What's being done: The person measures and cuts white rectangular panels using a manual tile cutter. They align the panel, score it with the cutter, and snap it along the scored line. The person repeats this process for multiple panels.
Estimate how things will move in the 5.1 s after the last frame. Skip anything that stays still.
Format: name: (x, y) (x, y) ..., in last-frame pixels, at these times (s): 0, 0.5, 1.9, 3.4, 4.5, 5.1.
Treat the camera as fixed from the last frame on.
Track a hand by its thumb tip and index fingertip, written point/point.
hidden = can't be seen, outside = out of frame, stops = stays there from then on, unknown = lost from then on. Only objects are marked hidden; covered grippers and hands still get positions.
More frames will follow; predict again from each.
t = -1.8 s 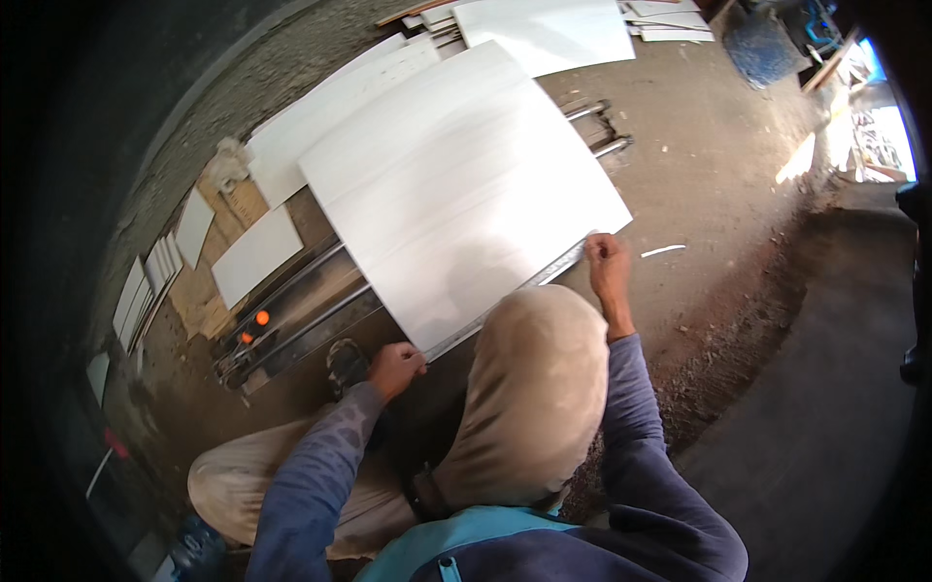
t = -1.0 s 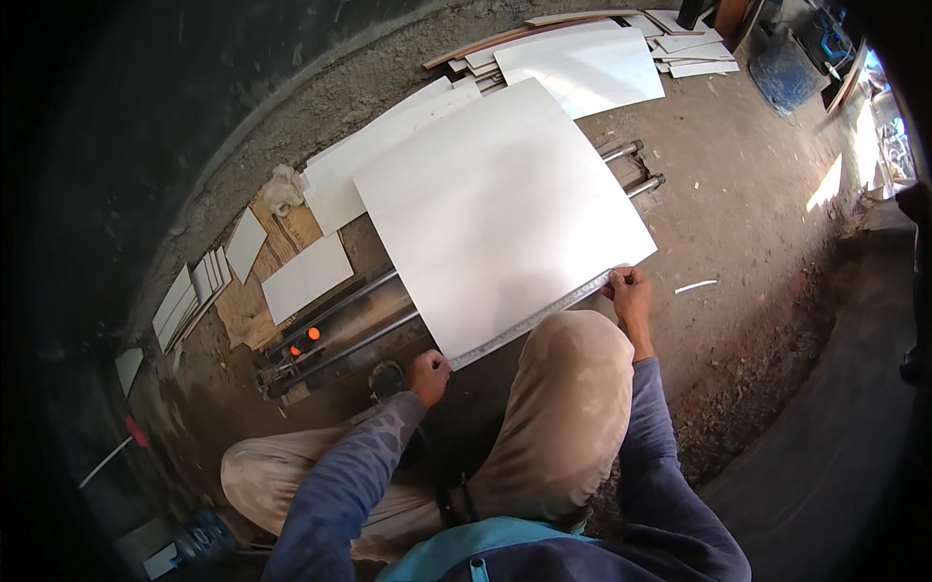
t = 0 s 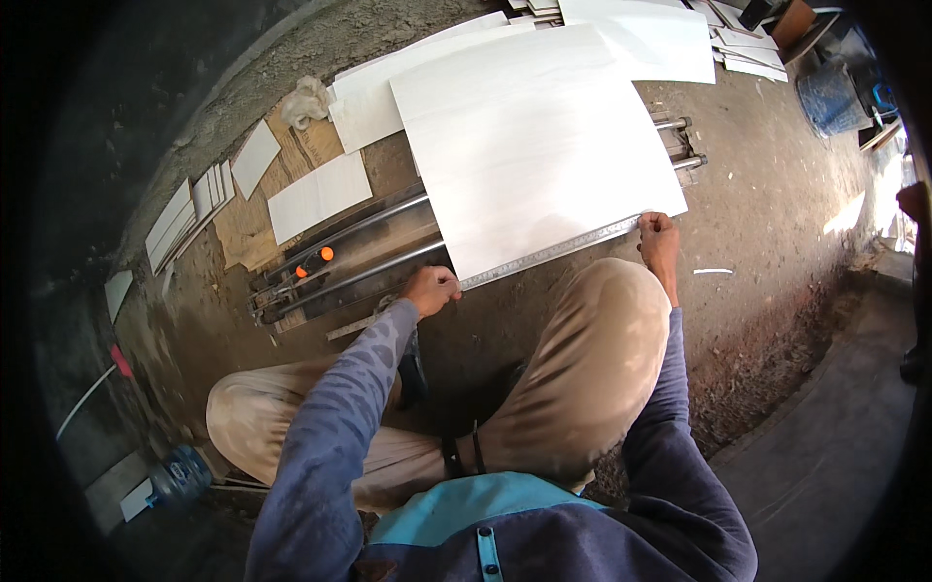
right hand: (642, 219)/(642, 223) (645, 220)/(642, 223) (641, 222)/(645, 226) (631, 244)/(635, 243) (640, 224)/(643, 228) (638, 225)/(641, 226)

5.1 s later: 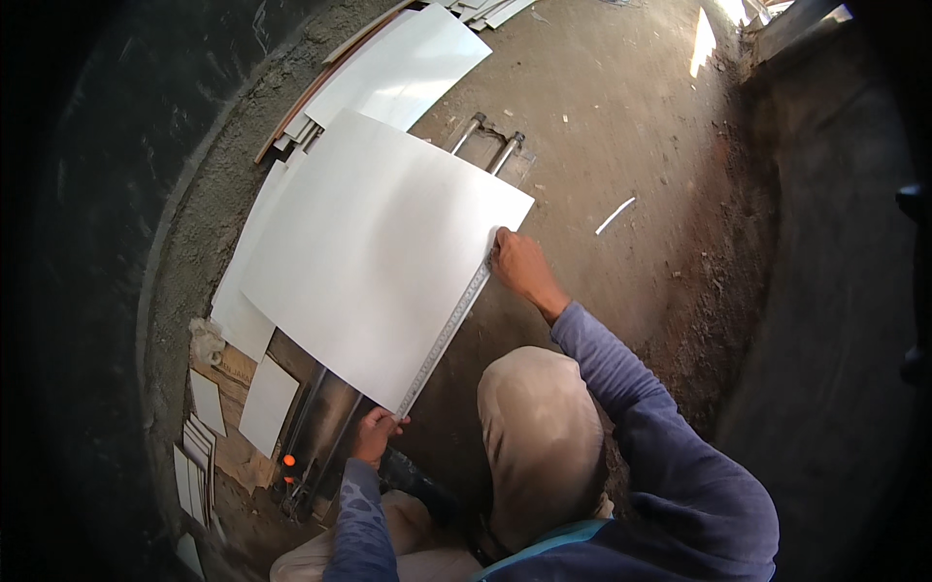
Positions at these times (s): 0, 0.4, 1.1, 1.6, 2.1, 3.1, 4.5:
large white square tile: (383, 256) (383, 256) (383, 256) (383, 256) (383, 256) (383, 256) (362, 251)
long metal ruler: (443, 339) (462, 352) (471, 352) (462, 404) (464, 427) (452, 364) (379, 87)
left hand: (395, 418)/(400, 416) (399, 412)/(407, 410) (411, 420)/(415, 421) (445, 423)/(440, 418) (439, 424)/(440, 416) (418, 431)/(393, 405) (331, 363)/(349, 368)
right hand: (502, 252)/(506, 249) (533, 272)/(535, 270) (538, 268)/(541, 266) (528, 254)/(537, 252) (522, 354)/(525, 349) (589, 261)/(576, 262) (433, 134)/(441, 141)

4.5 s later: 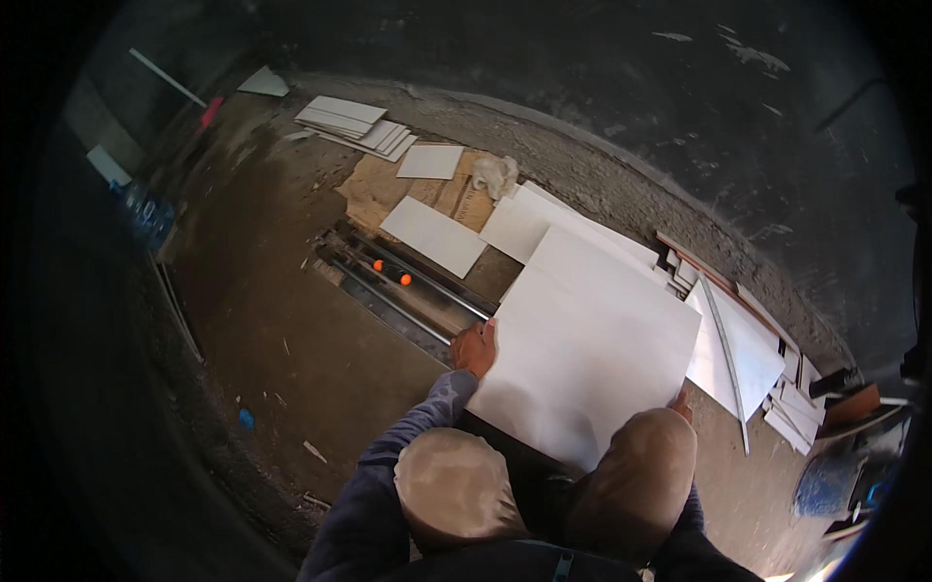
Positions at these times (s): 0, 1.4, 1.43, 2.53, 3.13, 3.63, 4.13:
large white square tile: (585, 346) (369, 410) (371, 409) (390, 397) (404, 369) (399, 357) (402, 353)
left hand: (493, 322)/(484, 334) (316, 491)/(330, 493) (315, 486)/(330, 488) (333, 475)/(345, 474) (351, 459)/(360, 459) (355, 444)/(365, 441) (358, 438)/(368, 436)
right hand: (678, 394)/(672, 399) (434, 358)/(439, 353) (435, 358)/(439, 351) (500, 429)/(478, 422) (497, 323)/(499, 312) (463, 296)/(476, 301) (478, 291)/(477, 286)

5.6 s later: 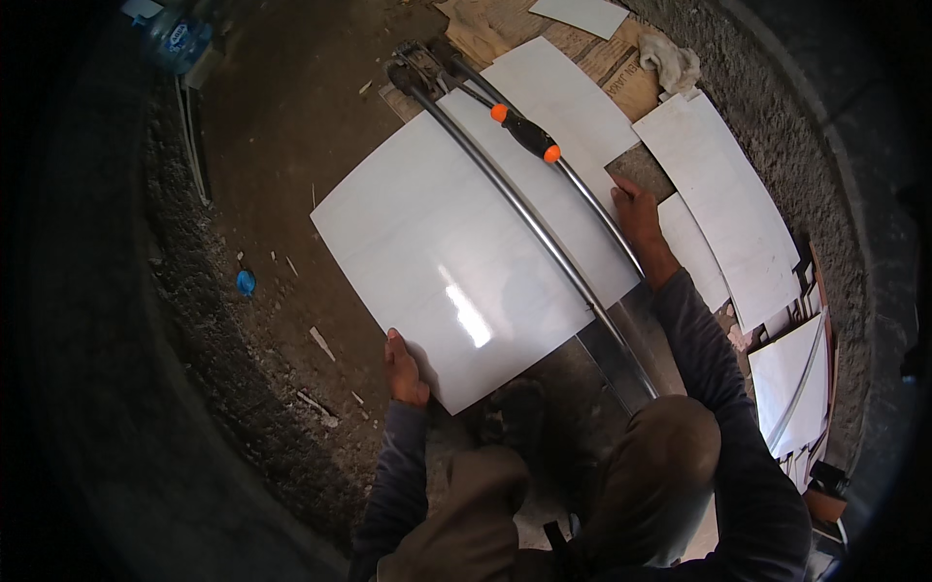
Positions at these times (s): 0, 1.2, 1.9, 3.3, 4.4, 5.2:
tile cutter's sliding lever with orange and black grip: (526, 132) (526, 132) (526, 132) (526, 132) (595, 187) (714, 396)
left hand: (389, 332)/(404, 329) (383, 331)/(402, 326) (389, 344)/(382, 329) (421, 365)/(426, 361) (425, 367)/(424, 356) (415, 360)/(417, 347)
right hand: (614, 190)/(611, 179) (608, 187)/(605, 174) (606, 185)/(603, 172) (608, 189)/(608, 173) (588, 192)/(585, 174) (711, 413)/(714, 380)

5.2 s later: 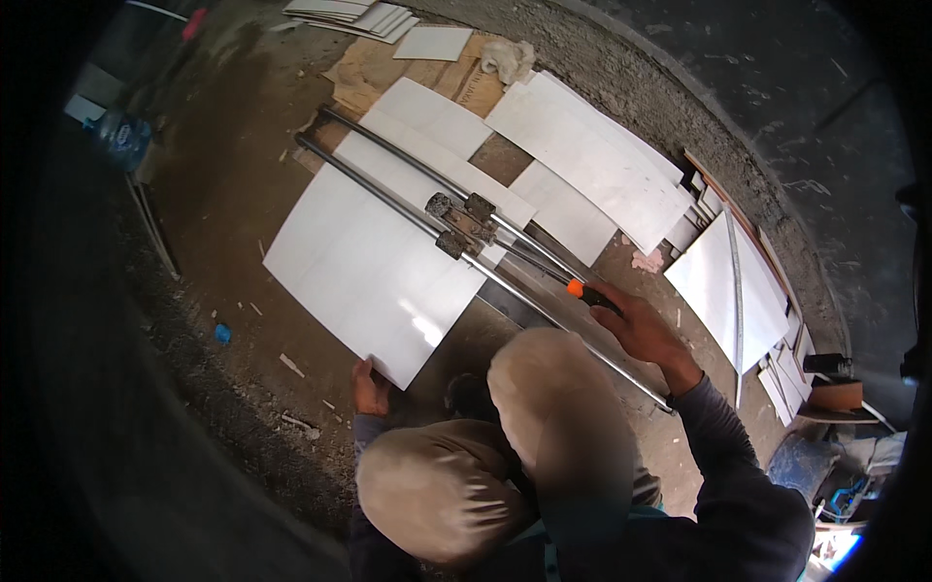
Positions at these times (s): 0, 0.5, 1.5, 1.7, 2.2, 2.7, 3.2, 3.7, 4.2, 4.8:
tile cutter's sliding lever with orange and black grip: (597, 298) (607, 310) (594, 298) (586, 295) (562, 277) (571, 287) (599, 315) stops
left hand: (366, 360)/(368, 351) (364, 357)/(366, 350) (442, 190)/(435, 192) (437, 187)/(432, 188) (427, 178)/(428, 175) (379, 316)/(358, 317) (384, 359)/(382, 366) (389, 360)/(385, 361) (385, 360)/(379, 359) (384, 359)/(374, 361)
right hand: (597, 313)/(592, 286) (607, 325)/(604, 300) (599, 308)/(594, 292) (590, 303)/(586, 288) (565, 286)/(562, 269) (577, 298)/(575, 286) (600, 325)/(596, 306) stops

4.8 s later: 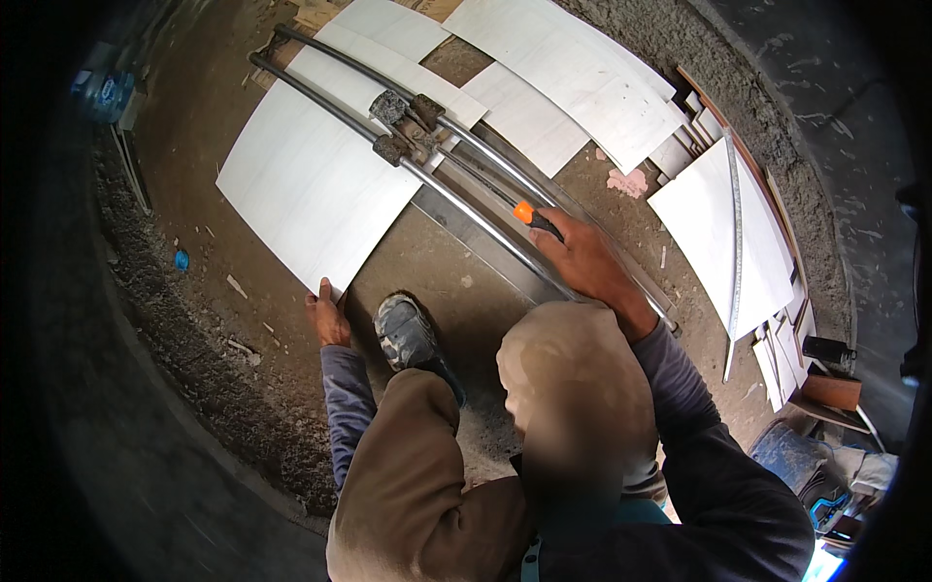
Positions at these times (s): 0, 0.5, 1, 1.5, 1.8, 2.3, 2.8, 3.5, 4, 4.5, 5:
large white square tile: (342, 153) (342, 152) (342, 152) (343, 154) (342, 157) (339, 169) (334, 168) (331, 170) (330, 171) (335, 170) (339, 171)
tile cutter's sliding lever with orange and black grip: (545, 226) (545, 226) (544, 228) (546, 231) (492, 180) (385, 98) (339, 66) (332, 64) (332, 65) (353, 78) (421, 125)
right hand: (538, 232)/(540, 214) (538, 234)/(539, 217) (538, 235)/(538, 219) (539, 237)/(541, 216) (485, 187)/(490, 168) (376, 103)/(394, 96) (331, 70)/(349, 73) (323, 70)/(343, 74) (322, 73)/(345, 75) (346, 86)/(367, 91) (413, 133)/(437, 138)

